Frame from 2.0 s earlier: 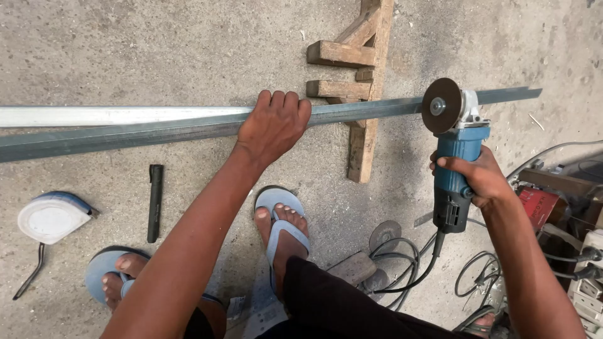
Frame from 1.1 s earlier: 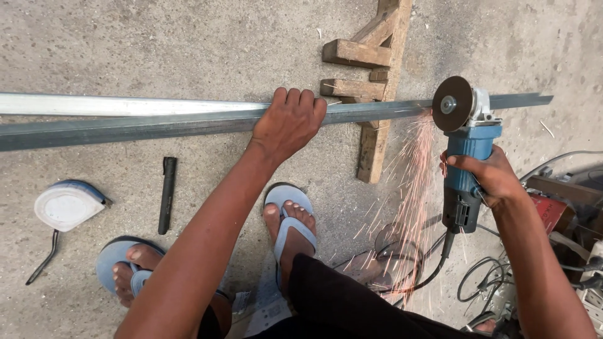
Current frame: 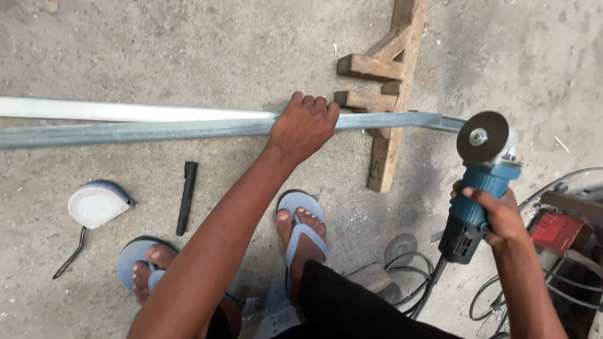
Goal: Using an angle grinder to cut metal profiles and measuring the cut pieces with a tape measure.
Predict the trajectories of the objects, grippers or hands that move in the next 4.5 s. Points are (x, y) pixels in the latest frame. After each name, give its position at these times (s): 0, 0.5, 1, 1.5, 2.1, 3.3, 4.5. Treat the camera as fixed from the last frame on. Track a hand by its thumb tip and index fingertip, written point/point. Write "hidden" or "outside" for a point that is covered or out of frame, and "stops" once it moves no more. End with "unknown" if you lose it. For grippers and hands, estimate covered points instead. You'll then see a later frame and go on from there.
left hand: (330, 127)/(321, 118) (345, 154)/(342, 117) (246, 145)/(234, 119) (311, 155)/(305, 131) (307, 151)/(299, 128) (310, 146)/(297, 123) (311, 137)/(295, 118)
right hand: (466, 195)/(469, 177) (482, 231)/(484, 211) (476, 249)/(477, 227) (469, 265)/(469, 241) (455, 228)/(455, 209) (448, 206)/(448, 195) (450, 201)/(452, 186)

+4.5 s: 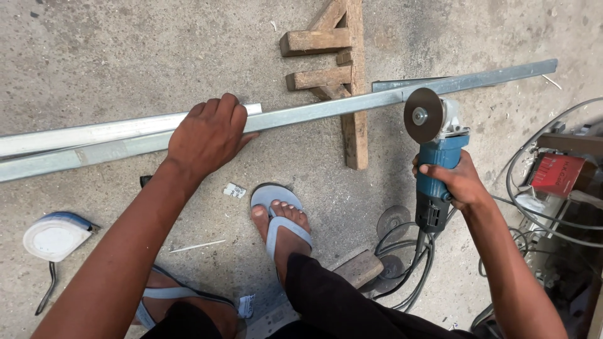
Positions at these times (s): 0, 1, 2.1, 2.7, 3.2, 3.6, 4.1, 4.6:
right hand: (421, 172)/(422, 155) (424, 163)/(423, 150) (421, 161)/(419, 148) (419, 159)/(419, 147) (420, 156)/(419, 146) (418, 154)/(419, 141) (416, 154)/(416, 142) (415, 157)/(414, 146)

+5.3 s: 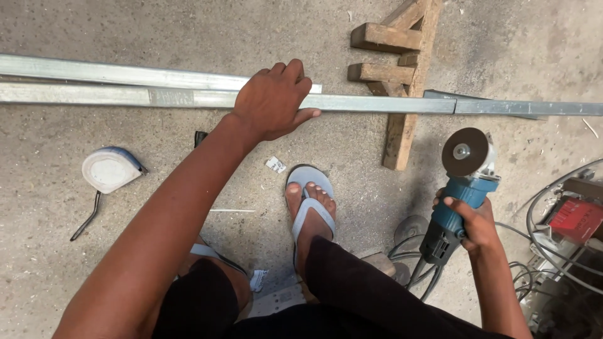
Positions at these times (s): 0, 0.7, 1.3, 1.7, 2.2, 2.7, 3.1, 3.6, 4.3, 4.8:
left hand: (317, 117)/(296, 90) (316, 117)/(305, 102) (316, 117)/(304, 102) (316, 118)/(304, 102) (318, 117)/(305, 101) (317, 118)/(305, 101) (317, 117)/(306, 99) (318, 118)/(306, 100) (350, 100)/(338, 77) (228, 125)/(219, 106)
right hand: (447, 203)/(448, 186) (468, 187)/(470, 171) (469, 174)/(469, 161) (469, 172)/(471, 157) (470, 174)/(474, 161) (468, 176)/(470, 163) (467, 177)/(467, 163) (461, 179)/(462, 167) (480, 221)/(485, 197) (471, 233)/(473, 209)

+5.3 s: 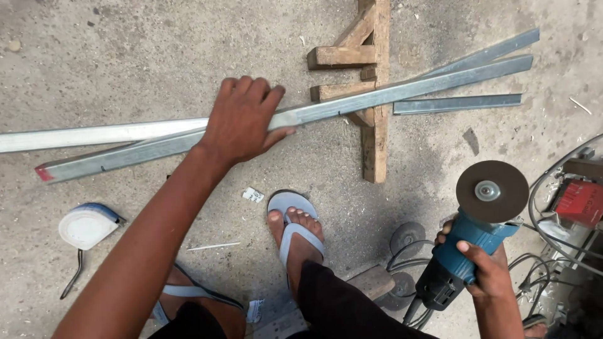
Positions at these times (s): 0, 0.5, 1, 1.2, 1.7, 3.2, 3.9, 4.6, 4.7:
left hand: (295, 125)/(276, 98) (290, 140)/(277, 121) (295, 140)/(279, 123) (303, 140)/(290, 122) (311, 135)/(300, 121) (314, 137)/(302, 118) stops
right hand: (459, 245)/(460, 213) (448, 238)/(448, 208) (425, 195)/(427, 175) (426, 194)/(427, 172) (438, 196)/(439, 174) (432, 184)/(433, 167) stops

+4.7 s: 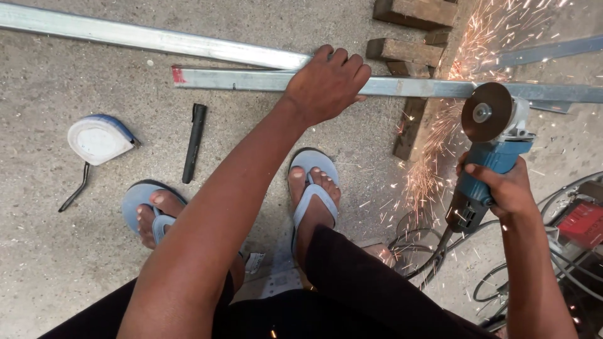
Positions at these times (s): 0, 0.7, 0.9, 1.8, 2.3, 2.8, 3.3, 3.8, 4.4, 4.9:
left hand: (362, 100)/(354, 75) (362, 100)/(354, 73) (362, 99)/(354, 73) (362, 99)/(353, 73) (362, 99)/(355, 72) (362, 99)/(355, 73) (363, 96)/(355, 70) (362, 96)/(352, 71) (364, 100)/(350, 73) (352, 83)/(358, 80)
right hand: (468, 169)/(472, 154) (470, 166)/(472, 151) (469, 165)/(471, 150) (470, 159)/(477, 143) (469, 156)/(476, 142) (465, 164)/(467, 151) (463, 163)/(465, 150) (457, 167)/(460, 155) (465, 190)/(468, 174) (484, 190)/(490, 171)

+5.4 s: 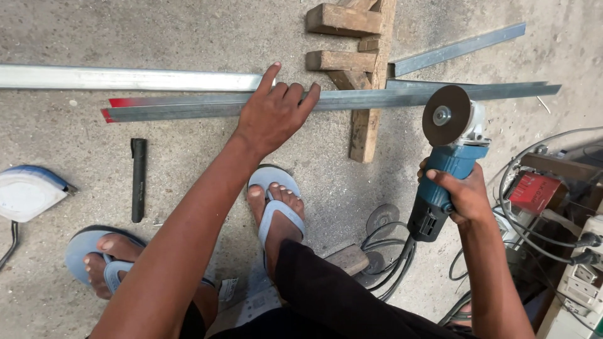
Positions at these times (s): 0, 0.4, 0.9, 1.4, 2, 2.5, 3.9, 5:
left hand: (298, 105)/(315, 88) (298, 102)/(314, 85) (298, 102)/(314, 85) (299, 102)/(314, 85) (300, 103)/(313, 88) (301, 102)/(312, 89) (224, 97)/(219, 91) (304, 128)/(287, 113)
right hand: (429, 175)/(434, 157) (432, 166)/(436, 148) (431, 159)/(437, 141) (431, 160)/(435, 145) (431, 159)/(436, 142) (430, 159)/(437, 147) (447, 217)/(448, 190) (427, 200)/(426, 180)

